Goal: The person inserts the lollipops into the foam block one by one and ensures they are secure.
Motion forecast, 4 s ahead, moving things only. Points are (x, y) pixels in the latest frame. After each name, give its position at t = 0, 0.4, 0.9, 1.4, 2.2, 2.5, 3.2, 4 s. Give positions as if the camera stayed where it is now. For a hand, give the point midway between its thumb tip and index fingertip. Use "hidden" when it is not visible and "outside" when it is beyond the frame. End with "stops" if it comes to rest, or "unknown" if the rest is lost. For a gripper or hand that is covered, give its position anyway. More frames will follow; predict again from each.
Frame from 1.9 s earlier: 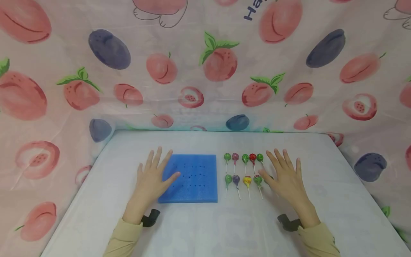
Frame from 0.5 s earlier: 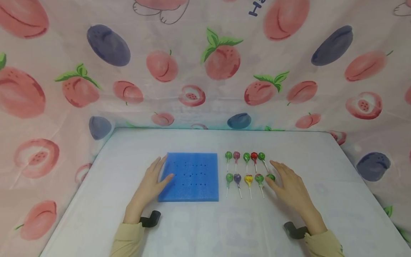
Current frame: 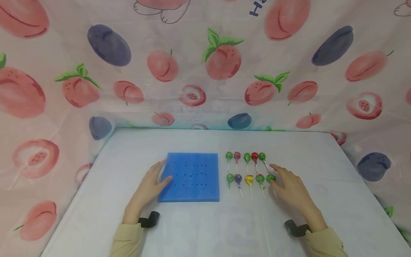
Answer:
green and red wrapped lollipop: (271, 178) (271, 178) (271, 178) (271, 178) (272, 178) (273, 180) (272, 178) (263, 174)
right hand: (272, 173) (271, 175) (270, 176) (270, 178) (270, 178) (272, 180) (270, 177) (260, 172)

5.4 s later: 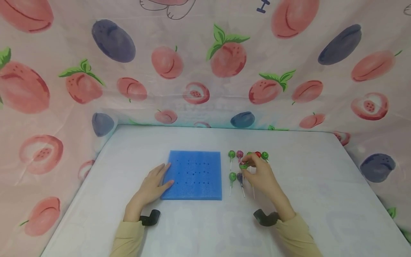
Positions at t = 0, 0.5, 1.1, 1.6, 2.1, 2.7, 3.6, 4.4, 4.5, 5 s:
green and red wrapped lollipop: (243, 166) (238, 165) (230, 161) (220, 160) (208, 158) (198, 155) (185, 153) (179, 153) stops
right hand: (243, 165) (238, 163) (230, 159) (219, 158) (207, 157) (197, 154) (185, 153) (179, 151) stops

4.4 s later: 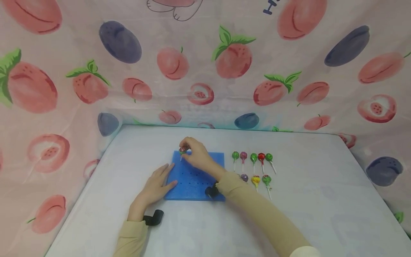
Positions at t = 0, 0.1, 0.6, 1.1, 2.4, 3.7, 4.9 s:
right hand: (183, 151) (182, 151) (181, 151) (181, 152) (181, 151) (205, 159) (237, 170)

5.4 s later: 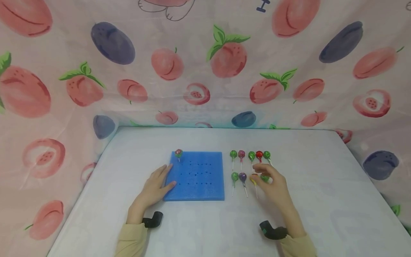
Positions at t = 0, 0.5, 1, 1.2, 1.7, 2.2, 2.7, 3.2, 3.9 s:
right hand: (253, 172) (264, 174) (268, 173) (269, 174) (266, 176) stops

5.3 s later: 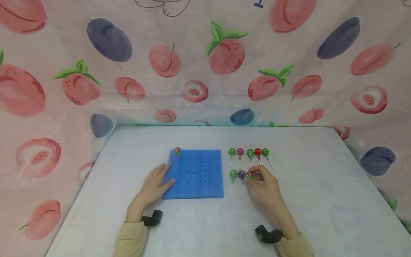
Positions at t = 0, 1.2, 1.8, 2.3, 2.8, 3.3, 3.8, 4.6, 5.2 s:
green and red wrapped lollipop: (250, 176) (221, 168) (210, 159) (202, 153) (197, 152) (195, 150) (193, 149) (190, 150) (189, 150)
right hand: (250, 175) (220, 165) (209, 158) (201, 152) (196, 151) (195, 150) (193, 149) (189, 150) (188, 150)

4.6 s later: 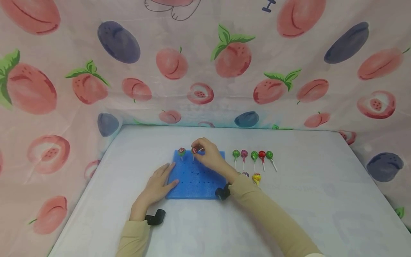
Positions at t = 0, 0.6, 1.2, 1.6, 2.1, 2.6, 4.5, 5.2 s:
right hand: (194, 151) (193, 151) (193, 152) (194, 153) (200, 154) (208, 157) (256, 172) (257, 175)

